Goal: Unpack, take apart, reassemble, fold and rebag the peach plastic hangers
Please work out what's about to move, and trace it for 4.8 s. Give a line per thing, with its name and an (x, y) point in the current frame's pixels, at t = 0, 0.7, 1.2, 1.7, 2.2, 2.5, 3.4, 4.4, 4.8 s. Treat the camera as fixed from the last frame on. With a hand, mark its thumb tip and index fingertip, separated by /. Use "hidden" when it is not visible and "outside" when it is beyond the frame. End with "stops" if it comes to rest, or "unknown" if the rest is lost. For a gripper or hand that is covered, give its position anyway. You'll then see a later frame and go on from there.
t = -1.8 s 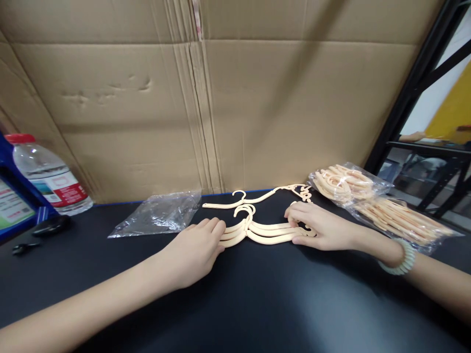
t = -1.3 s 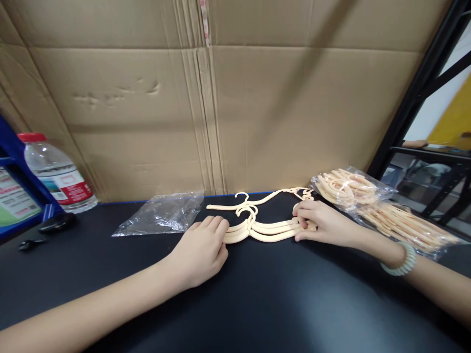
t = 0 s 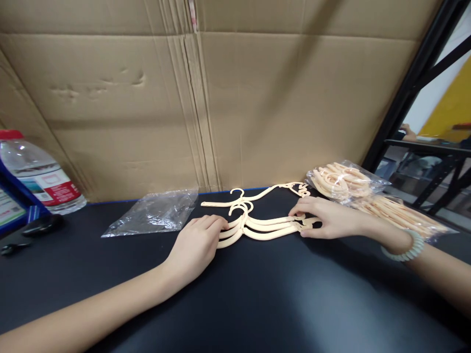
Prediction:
peach plastic hanger: (241, 199) (241, 199) (241, 199) (253, 179) (241, 196) (245, 200) (241, 201) (244, 205) (244, 206)
peach hanger end piece: hidden hidden hidden hidden hidden (307, 191) (298, 192) (289, 187) (290, 189)
left hand: (217, 230)/(227, 231) (219, 232)/(230, 234) (218, 233)/(229, 234) (214, 223)/(220, 210) (216, 220)/(222, 217) stops
right hand: (301, 233)/(290, 220) (292, 209)/(289, 208) (266, 190)/(263, 191) (296, 177)/(295, 179) (300, 188)/(300, 194) (306, 195)/(308, 197) (298, 189)/(295, 190) (291, 205)/(295, 207) (290, 208)/(297, 208)

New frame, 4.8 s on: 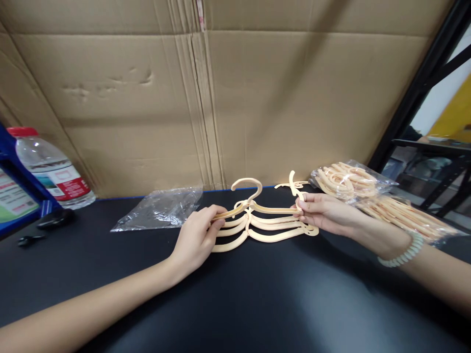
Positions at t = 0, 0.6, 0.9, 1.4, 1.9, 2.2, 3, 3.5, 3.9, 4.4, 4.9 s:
peach plastic hanger: (250, 215) (250, 215) (250, 215) (250, 215) (250, 202) (250, 199) (255, 195) (259, 195) stops
peach plastic hanger: (249, 221) (249, 221) (249, 221) (249, 221) (249, 206) (248, 203) (255, 200) (259, 200) stops
peach plastic hanger: (248, 229) (248, 229) (248, 229) (248, 229) (247, 211) (247, 207) (254, 205) (260, 205) stops
peach plastic hanger: (249, 203) (240, 188) (250, 195) (249, 247) (247, 216) (246, 212) (255, 211) (261, 211) stops
peach hanger end piece: (295, 187) (313, 177) (330, 184) (326, 243) (314, 225) (308, 217) hidden hidden hidden (315, 208) (315, 208)
left hand: (220, 219)/(226, 218) (220, 217)/(224, 212) (221, 212)/(222, 217) (222, 274)/(226, 266) (236, 246)/(232, 239) (235, 239)/(236, 224) (231, 229)/(233, 207) (227, 226)/(231, 208) (224, 229)/(235, 219) (228, 232)/(237, 233) (233, 244)/(241, 248)
right hand: (295, 206)/(302, 206) (301, 193)/(304, 190) (322, 189)/(317, 190) (316, 228)/(306, 222) (291, 224)/(292, 225) (293, 212)/(287, 207) (294, 224)/(281, 203) (296, 213)/(285, 203) (301, 215)/(285, 205) (307, 193)/(299, 193) (282, 183)/(282, 179)

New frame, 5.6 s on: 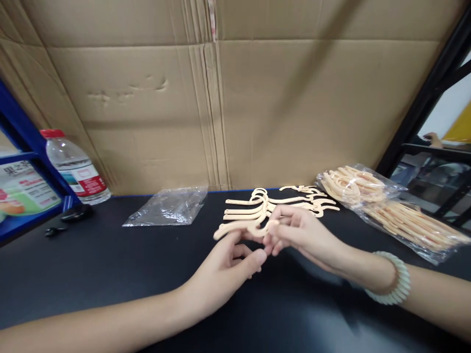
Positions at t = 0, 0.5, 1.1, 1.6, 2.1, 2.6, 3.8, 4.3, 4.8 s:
peach plastic hanger: (267, 216) (270, 216) (296, 206) (298, 213) (298, 212) (298, 215) (298, 213) (294, 222) (281, 215)
peach hanger end piece: (245, 227) (216, 216) (206, 220) (210, 222) (211, 217) (220, 207) (216, 215) (216, 213) (202, 217)
left hand: (265, 252)/(264, 240) (235, 223)/(228, 229) (233, 225)/(228, 228) (237, 236)/(229, 238) (234, 232)/(227, 234) (236, 233)/(230, 236) (232, 230)/(229, 234) (232, 230)/(226, 234) (229, 227)/(219, 230)
right hand: (263, 227)/(271, 230) (291, 219)/(289, 219) (303, 217)/(298, 216) (306, 220)/(298, 220) (307, 218)/(299, 219) (306, 219)/(292, 217) (306, 218)/(296, 218) (304, 224)/(290, 225) (299, 231)/(289, 225)

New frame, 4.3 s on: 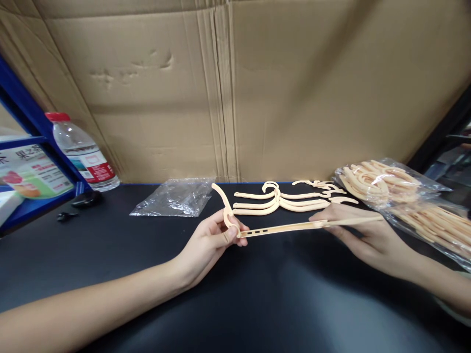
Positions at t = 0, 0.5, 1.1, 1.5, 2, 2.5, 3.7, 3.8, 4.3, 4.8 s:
peach plastic hanger: (279, 203) (279, 203) (279, 203) (279, 203) (279, 203) (279, 203) (279, 203) (279, 203) (277, 189) (306, 159)
peach plastic hanger: (320, 224) (307, 216) (295, 214) (288, 220) (294, 214) stops
peach hanger end piece: hidden hidden (405, 241) (393, 232) (374, 218) stops
peach hanger end piece: (227, 209) (211, 212) (218, 239) (202, 253) (224, 215) stops
peach hanger end piece: hidden hidden hidden hidden hidden (320, 182) (237, 242) (237, 243) (233, 245) (234, 246)
left hand: (245, 228)/(237, 231) (241, 223)/(230, 226) (269, 311)/(278, 323) (263, 291)/(275, 282) (262, 290)/(274, 279) (261, 288)/(271, 278) (271, 254)/(262, 271) (268, 253)/(263, 267) (268, 260)/(264, 268) (273, 265)/(266, 269)
right hand: (328, 225)/(312, 225) (322, 233)/(310, 225) (319, 226)/(311, 225) (313, 231)/(309, 235) (329, 188)/(321, 192) (309, 178)/(311, 179) (278, 253)/(278, 249) (291, 220)/(287, 220) (294, 198)/(296, 199) (314, 179)/(315, 175)

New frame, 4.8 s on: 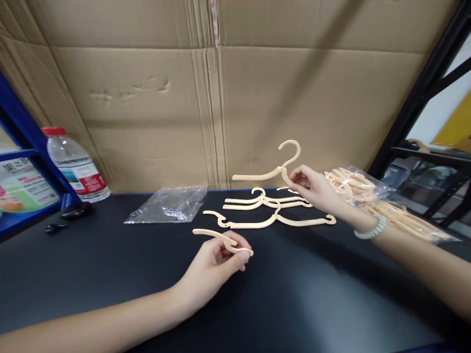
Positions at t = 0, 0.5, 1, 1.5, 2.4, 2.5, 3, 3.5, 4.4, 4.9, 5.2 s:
peach plastic hanger: (283, 169) (293, 204) (292, 218) (294, 223) (289, 201) (290, 197) (276, 221) (276, 220) (272, 230) (274, 221) (274, 221)
peach plastic hanger: (277, 215) (277, 215) (277, 215) (277, 215) (277, 215) (277, 215) (277, 215) (276, 216) (270, 224) (273, 216) (273, 216)
peach hanger end piece: (331, 219) (331, 219) (331, 219) (331, 219) (331, 219) (331, 219) (331, 219) (332, 213) (319, 210) (322, 207) (324, 216)
peach hanger end piece: (224, 239) (211, 220) (214, 217) (214, 217) (209, 223) (214, 209) (214, 236) (212, 233) (191, 246) hidden hidden
left hand: (254, 251)/(250, 256) (233, 227)/(226, 231) (232, 228)/(226, 232) (233, 231)/(225, 235) (234, 229)/(228, 233) (239, 236)/(239, 243) (254, 291)/(264, 288) (251, 288)/(262, 262) (236, 247)/(248, 243) (231, 239)/(236, 233) (228, 242)/(236, 233)
right hand: (289, 184)/(290, 181) (295, 214)/(297, 222) (299, 221)/(293, 221) (301, 226)/(291, 225) (297, 217)/(293, 216) (299, 210)/(295, 208) (290, 223)/(289, 226) (292, 232)/(286, 227) (289, 239)/(286, 234) (287, 230)/(289, 227) (316, 241)/(298, 215)

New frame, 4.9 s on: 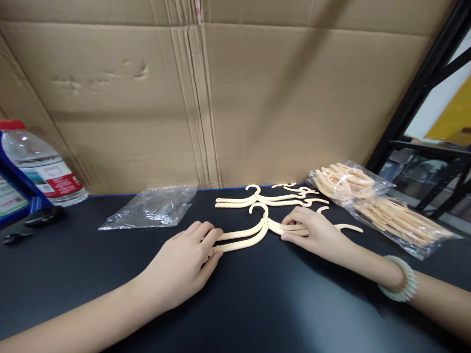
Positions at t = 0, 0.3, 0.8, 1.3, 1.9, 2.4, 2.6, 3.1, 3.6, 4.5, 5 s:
peach plastic hanger: (258, 198) (258, 198) (258, 198) (258, 198) (258, 198) (258, 198) (257, 199) (258, 181) (286, 198) (295, 213) (299, 219)
peach hanger end piece: (321, 210) (323, 221) (330, 218) (330, 222) (330, 222) (330, 222) (330, 222) (330, 222) hidden hidden hidden
peach hanger end piece: hidden hidden hidden (298, 186) (285, 172) (234, 243) (232, 244) (205, 249) (193, 235) (196, 234) (196, 233)
left hand: (218, 248)/(225, 239) (215, 251)/(225, 240) (217, 252)/(230, 237) (226, 283)/(247, 290) (228, 281)/(250, 274) (246, 270)/(241, 271) (243, 267)/(237, 271) (238, 269)/(231, 261) (217, 239)/(212, 244) (218, 237)/(213, 246) (219, 239)/(212, 249)
right hand: (281, 234)/(284, 230) (314, 246)/(294, 216) (329, 225)/(318, 216) (294, 191)/(295, 191) (282, 172)/(284, 174) (241, 227)/(241, 231) (263, 204)/(261, 204) (272, 193)/(273, 195) (298, 215)/(291, 212) (305, 219)/(300, 218) (308, 219)/(302, 220)

